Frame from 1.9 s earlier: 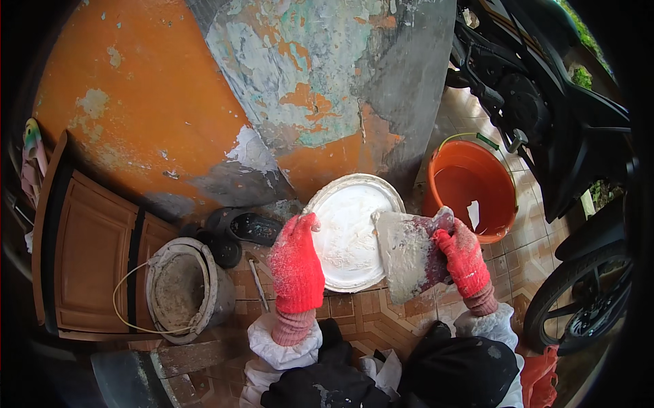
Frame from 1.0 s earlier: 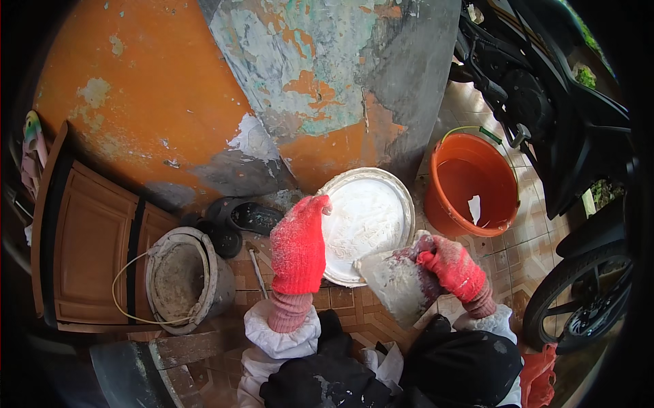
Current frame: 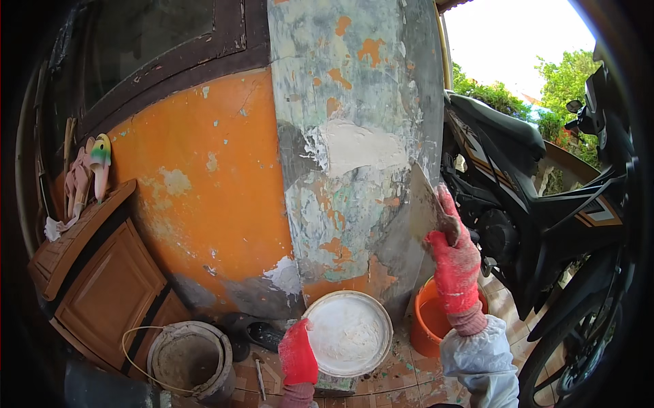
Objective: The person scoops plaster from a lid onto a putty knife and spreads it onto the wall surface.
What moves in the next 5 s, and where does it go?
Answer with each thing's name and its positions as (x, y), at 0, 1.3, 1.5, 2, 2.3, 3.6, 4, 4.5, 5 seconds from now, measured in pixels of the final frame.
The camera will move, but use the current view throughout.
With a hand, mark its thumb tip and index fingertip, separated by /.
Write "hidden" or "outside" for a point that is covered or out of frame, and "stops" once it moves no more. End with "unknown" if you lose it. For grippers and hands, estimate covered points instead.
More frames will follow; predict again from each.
wide red putty knife: (428, 207) (386, 182) (402, 164) (405, 154) (373, 201) (375, 119) (382, 192) (384, 150) (379, 132)
right hand: (436, 237)/(439, 199) (362, 211)/(356, 185) (377, 195)/(374, 166) (371, 192)/(365, 161) (354, 227)/(346, 205) (361, 146)/(348, 113) (362, 219)/(352, 193) (361, 178)/(355, 147) (360, 162)/(352, 132)

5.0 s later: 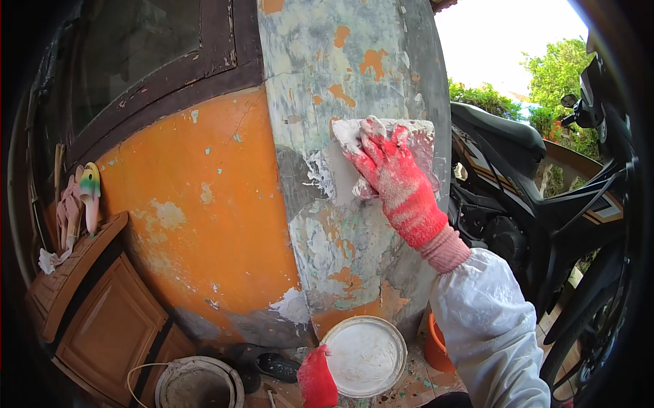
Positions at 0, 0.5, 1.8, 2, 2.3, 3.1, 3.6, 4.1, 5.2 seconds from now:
round white plastic bucket lid: (363, 357) (361, 357) (356, 364) (353, 366) (360, 368) (339, 364) (343, 358) (346, 358) (350, 359)
wide red putty knife: (386, 152) (403, 179) (424, 199) (409, 231) (419, 200) (363, 239) (381, 219) (385, 205) (393, 143)
left hand: (324, 356)/(329, 352) (323, 355)/(328, 353) (314, 359)/(319, 357) (309, 363)/(313, 359) (316, 363)/(318, 360) (309, 366)/(304, 359) (305, 362)/(301, 350) (305, 357)/(310, 357) (316, 364)/(308, 352)
right hand: (368, 186)/(357, 153) (389, 217)/(373, 183) (400, 226)/(396, 194) (389, 256)/(386, 221) (387, 227)/(390, 193) (337, 269)/(335, 234) (354, 248)/(350, 216) (366, 233)/(357, 205) (392, 182)/(370, 164)

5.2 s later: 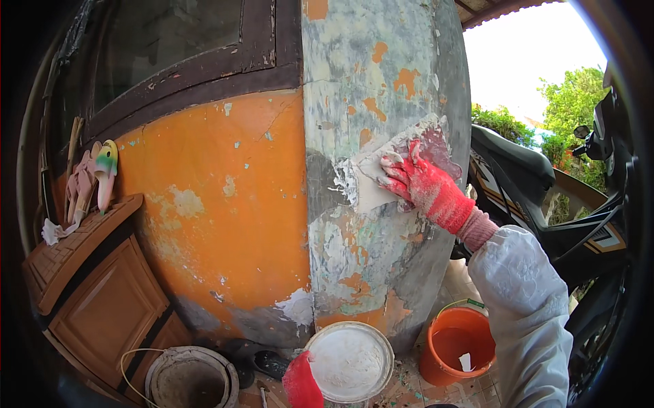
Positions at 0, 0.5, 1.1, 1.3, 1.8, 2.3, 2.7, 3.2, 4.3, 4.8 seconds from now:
round white plastic bucket lid: (348, 362) (352, 361) (352, 362) (351, 361) (348, 364) (339, 353) (332, 348) (337, 352) (350, 361) (353, 362)
wide red putty knife: (411, 159) (406, 156) (436, 182) (405, 173) (469, 223) (413, 310) (407, 322) (437, 315) (402, 331) (403, 333)
left hand: (315, 364)/(308, 352) (310, 362)/(314, 358) (309, 361)/(315, 357) (307, 362)/(312, 359) (302, 363)/(309, 359) (297, 357)/(305, 360) (294, 358)/(303, 361) (296, 356)/(303, 359) (320, 375)/(318, 364) (322, 373)/(318, 365)
right hand: (406, 196)/(388, 176) (410, 197)/(387, 181) (440, 216)/(424, 207) (403, 210)/(384, 200) (472, 253)/(471, 231) (449, 308)/(445, 308) (444, 320)/(437, 323) (449, 331)/(446, 326) (407, 366)/(410, 339) (406, 367)/(407, 337)

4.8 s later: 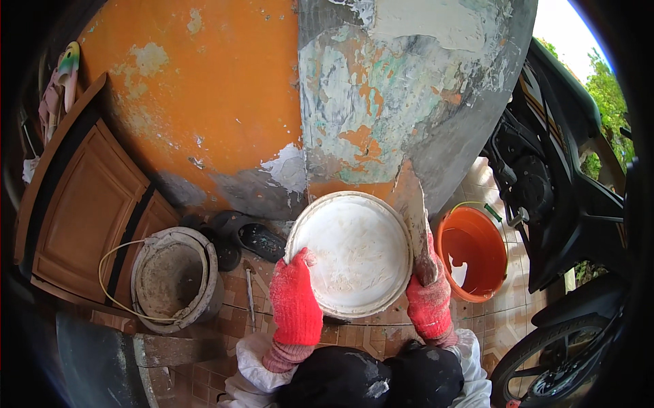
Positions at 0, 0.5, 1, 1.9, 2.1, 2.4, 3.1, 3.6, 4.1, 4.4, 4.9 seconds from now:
round white plastic bucket lid: (348, 254) (348, 262) (345, 258) (343, 275) (341, 275) (334, 269) (350, 266) (357, 260) (356, 239) (354, 222) (348, 218)
wide red putty knife: (417, 226) (411, 248) (408, 272) (433, 230) (423, 234) (437, 247) (447, 227) (437, 245) (427, 269) (412, 282) (415, 274)
left hand: (307, 265)/(304, 252) (305, 267)/(308, 258) (298, 262)/(308, 258) (321, 268)/(328, 260) (329, 270)/(334, 264) (309, 263)/(316, 257) (313, 249)/(317, 230) (342, 227)/(341, 209) (348, 205)/(340, 193) (330, 185)/(325, 194) (307, 216)/(307, 214)
right hand: (412, 273)/(422, 234) (407, 281)/(412, 242) (403, 299)/(408, 274) (451, 240)/(446, 230) (441, 246)/(433, 230) (453, 268)/(446, 240) (468, 202)/(464, 203) (450, 214)/(451, 212) (440, 244)/(440, 239) (434, 255)/(427, 254) (446, 258)/(432, 263)

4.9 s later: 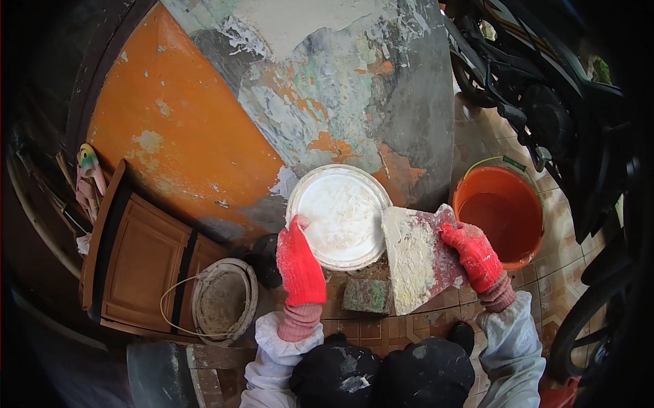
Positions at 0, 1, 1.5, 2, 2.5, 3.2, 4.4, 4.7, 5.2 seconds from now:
round white plastic bucket lid: (339, 217) (330, 229) (343, 240) (339, 242) (333, 250) (335, 268) (366, 271) (380, 238) (335, 235)
wide red putty knife: (419, 255) (398, 273) (405, 279) (407, 278) (409, 279) (406, 289) (392, 280) (401, 262) (411, 273)
left hand: (297, 225)/(304, 222) (300, 256)/(290, 243) (321, 246)/(319, 227) (324, 241)/(335, 227) (324, 228)/(334, 221) (362, 241)/(359, 241) (358, 229)/(368, 230) (326, 249)/(353, 236) (301, 253)/(305, 245)
right hand: (447, 231)/(438, 239) (421, 256)/(421, 259) (429, 261)/(429, 265) (433, 263)/(431, 265) (430, 264)/(433, 267) (422, 276)/(429, 280) (421, 271)/(410, 268) (430, 263)/(424, 256) (438, 267)/(431, 271)

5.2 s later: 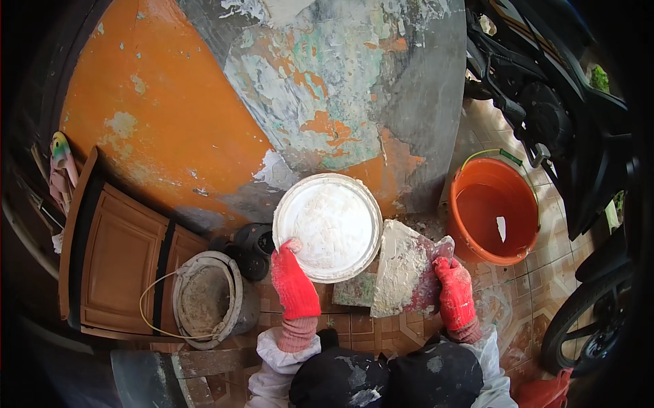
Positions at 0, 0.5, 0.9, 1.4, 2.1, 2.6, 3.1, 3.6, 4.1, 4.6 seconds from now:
round white plastic bucket lid: (327, 227) (322, 223) (329, 230) (347, 242) (333, 264) (322, 265) (324, 257) (339, 236) (328, 228) (334, 246)
wide red putty knife: (409, 268) (405, 279) (400, 290) (399, 300) (419, 280) (412, 280) (407, 288) (422, 282) (406, 289) (403, 290)
left hand: (290, 248)/(293, 239) (286, 239)/(284, 231) (289, 234)/(283, 223) (325, 238)/(316, 216) (319, 248)/(322, 236) (300, 229)/(301, 229) (313, 220)/(310, 222) (314, 209)/(310, 212) (290, 221)/(291, 221) (311, 232)/(301, 219)
right hand: (438, 262)/(430, 266) (432, 267)/(429, 276) (427, 271)/(428, 279) (423, 277)/(423, 285) (447, 266)/(441, 273) (442, 261)/(435, 266) (433, 268)/(429, 272) (446, 267)/(436, 273) (433, 274)/(425, 282) (428, 274)/(430, 279)

